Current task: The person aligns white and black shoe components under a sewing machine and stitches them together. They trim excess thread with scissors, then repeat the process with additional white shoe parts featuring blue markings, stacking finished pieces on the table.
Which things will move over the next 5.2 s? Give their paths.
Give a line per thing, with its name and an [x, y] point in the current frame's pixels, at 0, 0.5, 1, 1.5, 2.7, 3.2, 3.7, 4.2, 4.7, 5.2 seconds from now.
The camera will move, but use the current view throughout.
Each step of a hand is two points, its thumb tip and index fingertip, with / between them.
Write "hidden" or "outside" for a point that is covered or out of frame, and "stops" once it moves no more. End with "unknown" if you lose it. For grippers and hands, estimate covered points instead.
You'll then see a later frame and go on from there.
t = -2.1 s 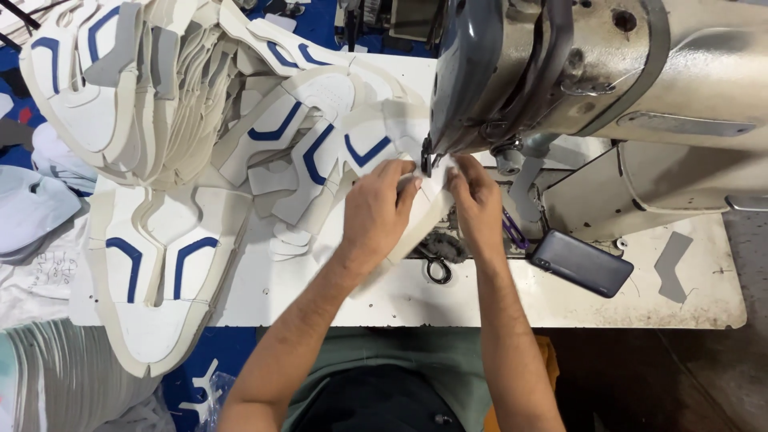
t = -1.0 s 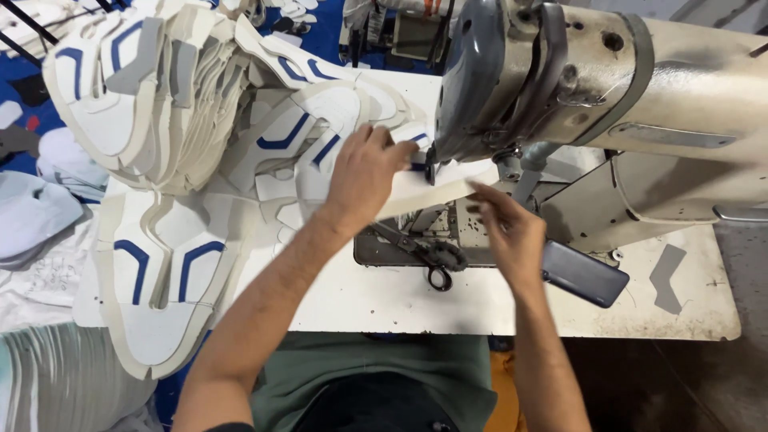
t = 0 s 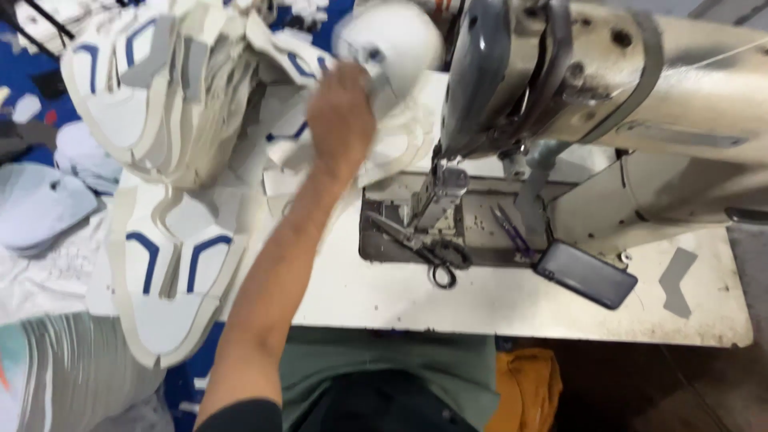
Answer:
white shoe upper with blue stripes: [366, 74] [299, 146] [299, 156] [327, 116] [331, 135] stops
large black-handled scissors: [427, 250] [409, 252] [346, 273] [398, 261] [370, 272] [370, 272] [370, 272] [370, 272] [370, 272] [386, 265]
left hand: [372, 85]/[361, 77] [313, 188]/[293, 188] [314, 198]/[294, 198] [376, 163]/[367, 134] [392, 187]/[392, 189] [428, 130]/[435, 126] [384, 349]/[395, 341] [396, 249]/[425, 235] [396, 327]/[393, 329] [355, 284]/[360, 279]
right hand: [746, 241]/[750, 223] [432, 281]/[439, 257] [390, 295]/[371, 294] [419, 281]/[429, 268] [755, 212]/[747, 203] unknown

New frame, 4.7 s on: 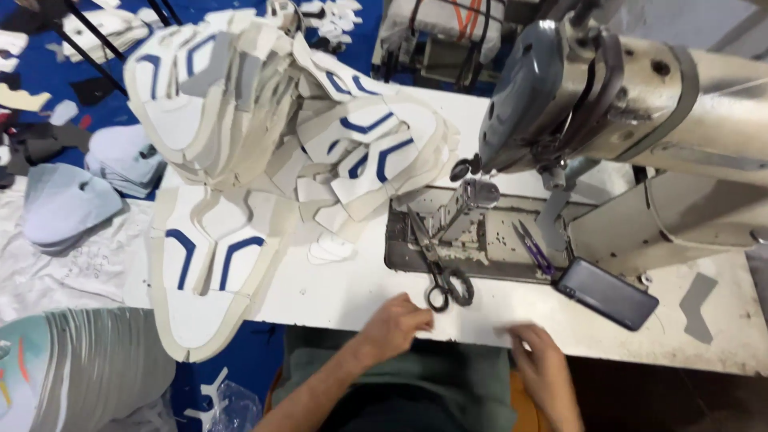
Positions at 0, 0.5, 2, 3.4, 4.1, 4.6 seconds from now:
large black-handled scissors: [437, 266] [439, 266] [450, 275] [444, 265] stops
left hand: [429, 328]/[426, 330] [394, 285]/[399, 279] [481, 195]/[478, 187] [490, 210]/[488, 191] [483, 200]/[477, 185] [487, 201]/[480, 186]
right hand: [511, 345]/[504, 338] [453, 308]/[458, 282] [480, 316]/[480, 301] [521, 257]/[529, 243] [498, 199]/[505, 191] [555, 200]/[552, 196]

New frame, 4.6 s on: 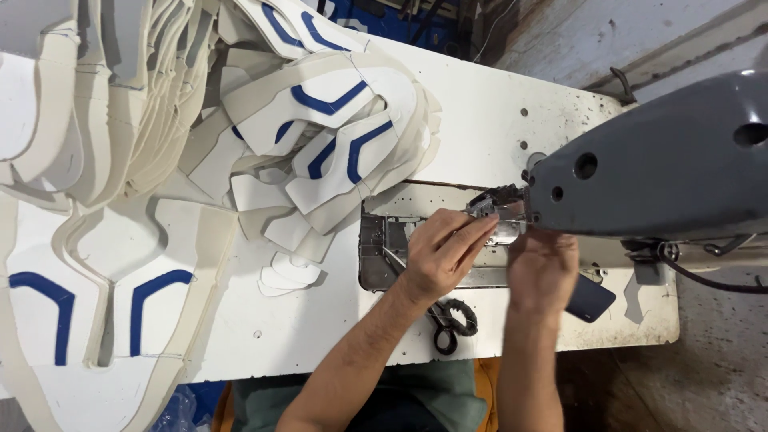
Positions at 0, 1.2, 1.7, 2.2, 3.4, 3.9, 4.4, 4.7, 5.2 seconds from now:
white shoe upper with blue stripes: [101, 338] [107, 319] [416, 314] [409, 275] [408, 313] [413, 319] [410, 317] [409, 319] [441, 294]
large black-handled scissors: [439, 313] [426, 332] [461, 340] [503, 350] stops
small white patch: [294, 269] [294, 269] [294, 269] [293, 258] [401, 340] [412, 350] [410, 348] [408, 348] [434, 329]
left hand: [493, 229]/[491, 215] [75, 342]/outside [365, 323]/[350, 293] [287, 242]/[270, 234] [364, 333]/[351, 309] [393, 347]/[384, 321] [391, 345]/[379, 321] [390, 345]/[380, 322] [412, 322]/[400, 293]
right hand: [559, 222]/[559, 219] [436, 323]/[431, 312] [420, 353]/[415, 330] [427, 297]/[417, 284] [418, 337]/[415, 321] [422, 346]/[422, 327] [420, 343]/[417, 328] [420, 344]/[416, 330] [446, 322]/[453, 303]

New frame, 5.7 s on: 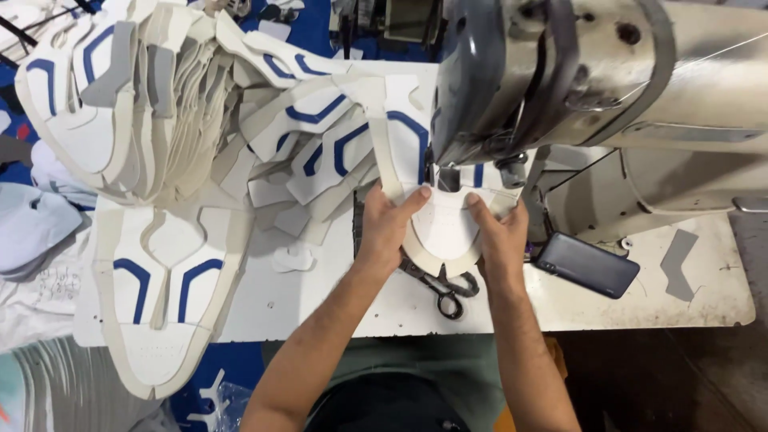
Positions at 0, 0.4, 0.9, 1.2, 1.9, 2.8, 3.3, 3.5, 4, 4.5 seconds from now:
white shoe upper with blue stripes: [448, 180] [448, 183] [442, 177] [441, 175] [437, 183] [435, 188] [446, 195] [444, 202] [444, 201] [446, 188]
small white patch: [448, 198] [447, 199] [442, 197] [441, 190] [438, 197] [431, 192] [436, 193] [434, 189] [430, 180] [425, 176]
left hand: [428, 191]/[420, 172] [429, 190]/[421, 173] [426, 188]/[416, 172] [424, 185]/[413, 167] [420, 190]/[413, 178] [357, 135]/[396, 149] [423, 204]/[415, 191] [418, 188]/[414, 175] [419, 180]/[417, 168] [401, 186]/[399, 178]
right hand: [472, 196]/[484, 181] [470, 196]/[482, 179] [448, 179]/[453, 165] [481, 145]/[477, 127] [447, 193]/[460, 164] [436, 205]/[448, 193] [444, 204]/[450, 187] [448, 205]/[448, 186] [483, 217]/[473, 193] [690, 229]/[739, 198]

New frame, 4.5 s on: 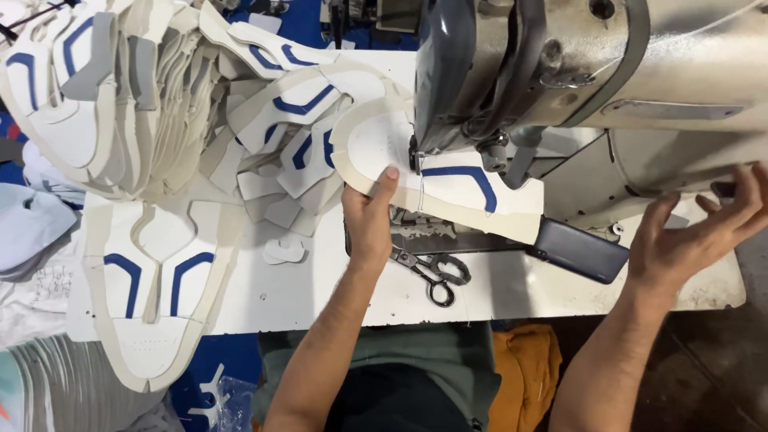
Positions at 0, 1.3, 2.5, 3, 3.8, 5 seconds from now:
white shoe upper with blue stripes: [434, 174] [413, 166] [398, 175] [398, 175] [395, 186] [388, 150]
small white patch: [412, 162] [418, 173] [421, 175] [423, 174] [404, 159] hidden
left hand: [389, 173]/[388, 166] [406, 186]/[395, 165] [412, 205]/[404, 192] [412, 188]/[404, 175] [423, 203]/[403, 171] [388, 154]/[397, 128]
right hand: [680, 209]/[726, 176] [414, 226]/[440, 187] [435, 223]/[449, 187] [437, 198]/[447, 165] [448, 150]/[447, 147] [707, 178]/[719, 147]

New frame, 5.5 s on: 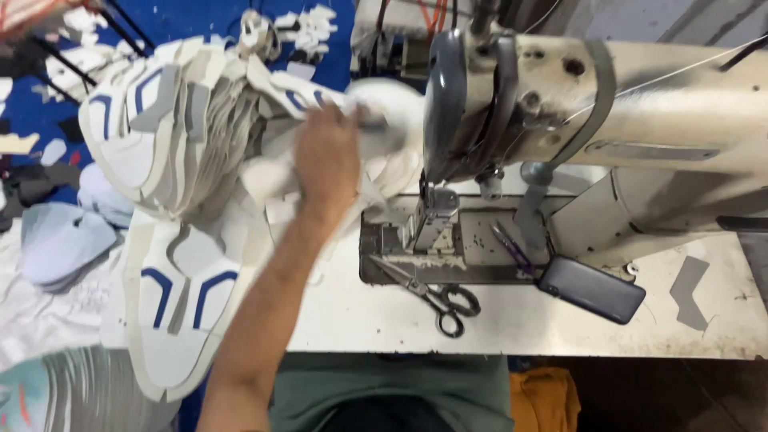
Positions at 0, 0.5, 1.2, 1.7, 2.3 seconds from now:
white shoe upper with blue stripes: [354, 134] [344, 159] [338, 199] stops
small metal bobbin cover plate: [444, 200] [444, 200] [458, 214] [479, 215] [468, 216]
left hand: [349, 145]/[362, 118] [336, 174]/[348, 154] [385, 336]/[380, 316] [380, 336]/[377, 321] [384, 337]/[382, 327]

